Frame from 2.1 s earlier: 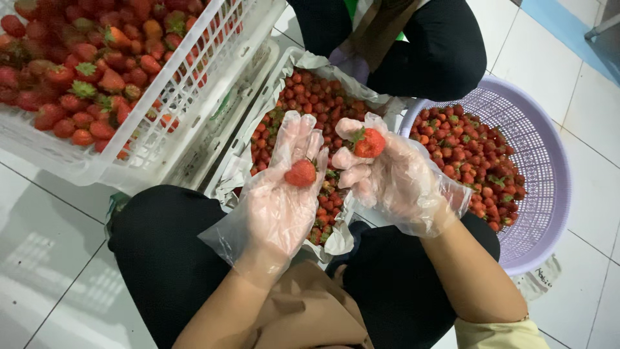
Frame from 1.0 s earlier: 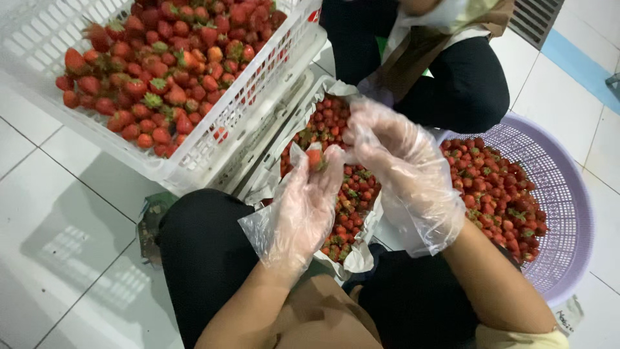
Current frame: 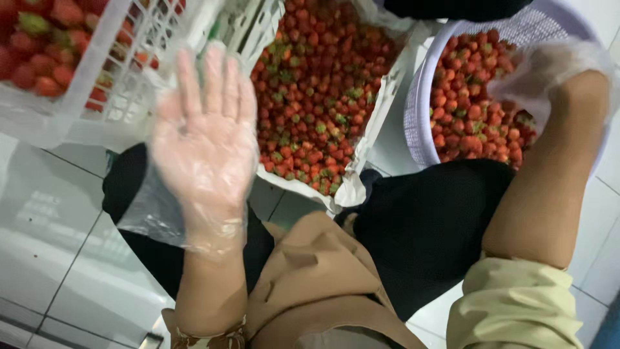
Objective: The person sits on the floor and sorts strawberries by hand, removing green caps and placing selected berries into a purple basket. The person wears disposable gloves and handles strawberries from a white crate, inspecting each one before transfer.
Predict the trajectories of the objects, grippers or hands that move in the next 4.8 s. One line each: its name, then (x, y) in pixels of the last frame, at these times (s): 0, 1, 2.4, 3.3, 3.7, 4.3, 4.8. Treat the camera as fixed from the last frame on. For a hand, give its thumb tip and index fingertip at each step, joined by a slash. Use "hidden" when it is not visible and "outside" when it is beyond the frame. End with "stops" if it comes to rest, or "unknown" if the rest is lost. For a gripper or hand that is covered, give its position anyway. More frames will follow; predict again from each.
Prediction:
handful of strawberries: hidden hidden hidden hidden hidden (289, 73) (308, 112)
left hand: (161, 93)/(181, 47) (152, 95)/(164, 54) (171, 95)/(178, 59) (181, 97)/(191, 61) (187, 96)/(194, 61) (199, 84)/(212, 55) (280, 104)/(287, 73)
right hand: (484, 89)/(508, 78) (267, 66)/(287, 36) (271, 124)/(263, 107) (278, 120)/(271, 99) (274, 118)/(271, 104) (269, 87)/(275, 81) (288, 148)/(289, 138)

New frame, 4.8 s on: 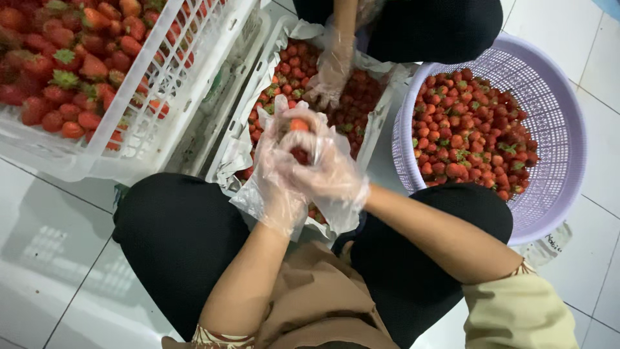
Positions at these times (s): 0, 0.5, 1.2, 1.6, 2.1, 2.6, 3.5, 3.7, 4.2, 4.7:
large red strawberry: hidden (301, 150) (342, 129) (351, 136) (373, 92) hidden hidden hidden hidden hidden
handful of strawberries: (299, 141) (295, 159) (304, 163) (303, 164) (295, 162) (290, 163) (306, 169) (304, 169) (297, 164) (298, 165)
left hand: (276, 136)/(282, 111) (275, 130)/(286, 114) (284, 136)/(299, 119) (282, 134)/(297, 119) (275, 137)/(289, 115) (267, 139)/(283, 117) (284, 134)/(312, 108) (283, 134)/(309, 107) stops
right hand: (283, 171)/(284, 163) (369, 99)/(337, 102) (354, 120)/(327, 117) (377, 122)/(327, 128) (389, 81)/(376, 77) (265, 114)/(265, 103) (377, 97)/(336, 112) (390, 110)/(351, 121) (337, 135)/(331, 130) (383, 93)/(362, 130)

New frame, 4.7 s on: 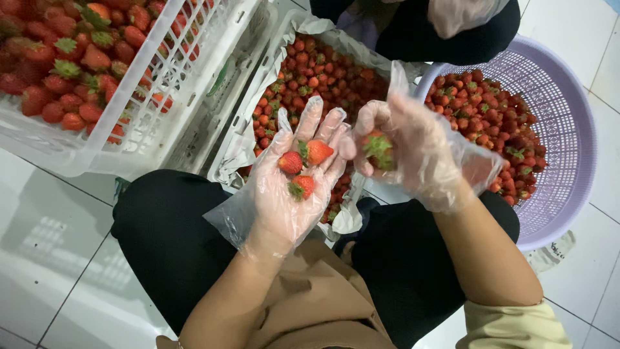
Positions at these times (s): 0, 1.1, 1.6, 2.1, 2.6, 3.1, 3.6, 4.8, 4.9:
handful of strawberries: (303, 167) (306, 174) (353, 148) (346, 138) (335, 160) (345, 154) (353, 150) hidden hidden
left hand: (282, 133)/(315, 105) (288, 136)/(324, 120) (288, 136)/(331, 122) (268, 140)/(305, 117) (279, 137)/(314, 118) (303, 136)/(326, 111) (335, 142)/(336, 119) (151, 100)/(157, 64) (159, 112)/(163, 81)
right hand: (396, 99)/(371, 135) (361, 136)/(340, 133) (337, 135)/(339, 122) (324, 155)/(324, 131) (325, 143)/(317, 132) (340, 123)/(327, 124) (345, 174)/(331, 140) (461, 121)/(484, 119) (450, 128)/(503, 94)

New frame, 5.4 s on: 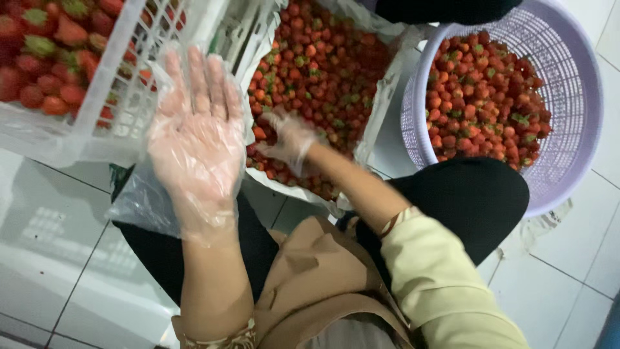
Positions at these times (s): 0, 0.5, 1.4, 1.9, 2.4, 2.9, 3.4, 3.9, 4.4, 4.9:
handful of strawberries: hidden hidden hidden hidden (336, 98) (327, 131) (328, 142) (334, 154) (319, 149) (317, 146)
left hand: (168, 91)/(169, 53) (170, 85)/(169, 44) (176, 93)/(169, 52) (181, 94)/(177, 55) (275, 92)/(287, 70) (292, 98)/(312, 72) (290, 96)/(316, 68) (309, 105)/(337, 90) (296, 106)/(326, 83) (292, 104)/(318, 79)
right hand: (259, 153)/(266, 110) (270, 150)/(286, 135) (312, 176)/(284, 152) (308, 170)/(283, 152) (353, 135)/(323, 110) (352, 133)/(320, 111) (363, 125)/(344, 102) (351, 150)/(340, 127) (417, 96)/(373, 88) (433, 75)/(381, 80)

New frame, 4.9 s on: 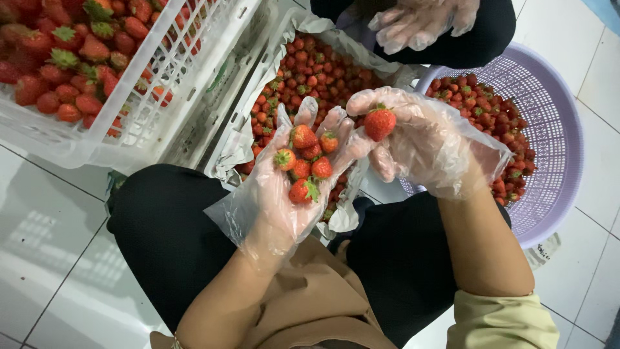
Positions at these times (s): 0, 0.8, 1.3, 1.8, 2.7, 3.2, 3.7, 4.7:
left hand: (285, 126)/(308, 106) (287, 126)/(312, 104) (287, 130)/(311, 111) (285, 127)/(306, 103) (290, 126)/(315, 105) (302, 129)/(329, 109) (294, 124)/(326, 101) (290, 134)/(314, 105)
right hand: (400, 106)/(359, 109) (405, 88)/(381, 98) (327, 190)/(325, 161) (383, 119)/(355, 123) (388, 94)/(359, 105) (336, 130)/(350, 118) (395, 90)/(370, 96) (352, 135)/(351, 120)

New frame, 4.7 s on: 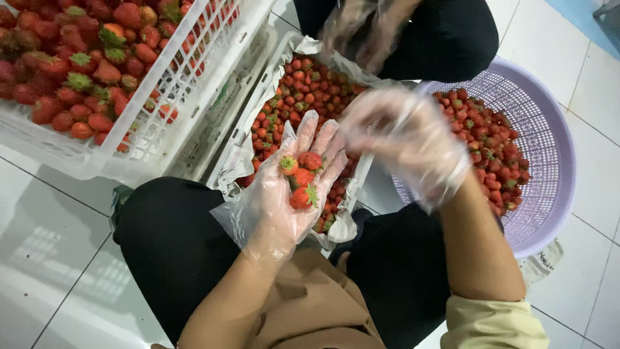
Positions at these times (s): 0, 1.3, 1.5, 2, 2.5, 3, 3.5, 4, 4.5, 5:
handful of strawberries: (301, 177) (297, 178) (299, 179) (298, 180) (299, 180) (316, 198) (311, 190) (310, 190) (359, 139) (333, 157)
left hand: (290, 143)/(313, 116) (283, 135)/(317, 114) (281, 137)/(315, 120) (285, 138)/(316, 116) (284, 137)/(318, 117) (308, 153)/(323, 152) (294, 131)/(335, 117) (287, 139)/(328, 126) (289, 136)/(329, 114) (281, 139)/(299, 116)
right hand: (347, 141)/(346, 128) (358, 131)/(345, 119) (360, 129)/(341, 117) (356, 122)/(333, 113) (357, 122)/(340, 123) (308, 175)/(302, 163) (358, 113)/(342, 140) (320, 166)/(326, 171) (361, 107)/(342, 147) (306, 186)/(320, 170)

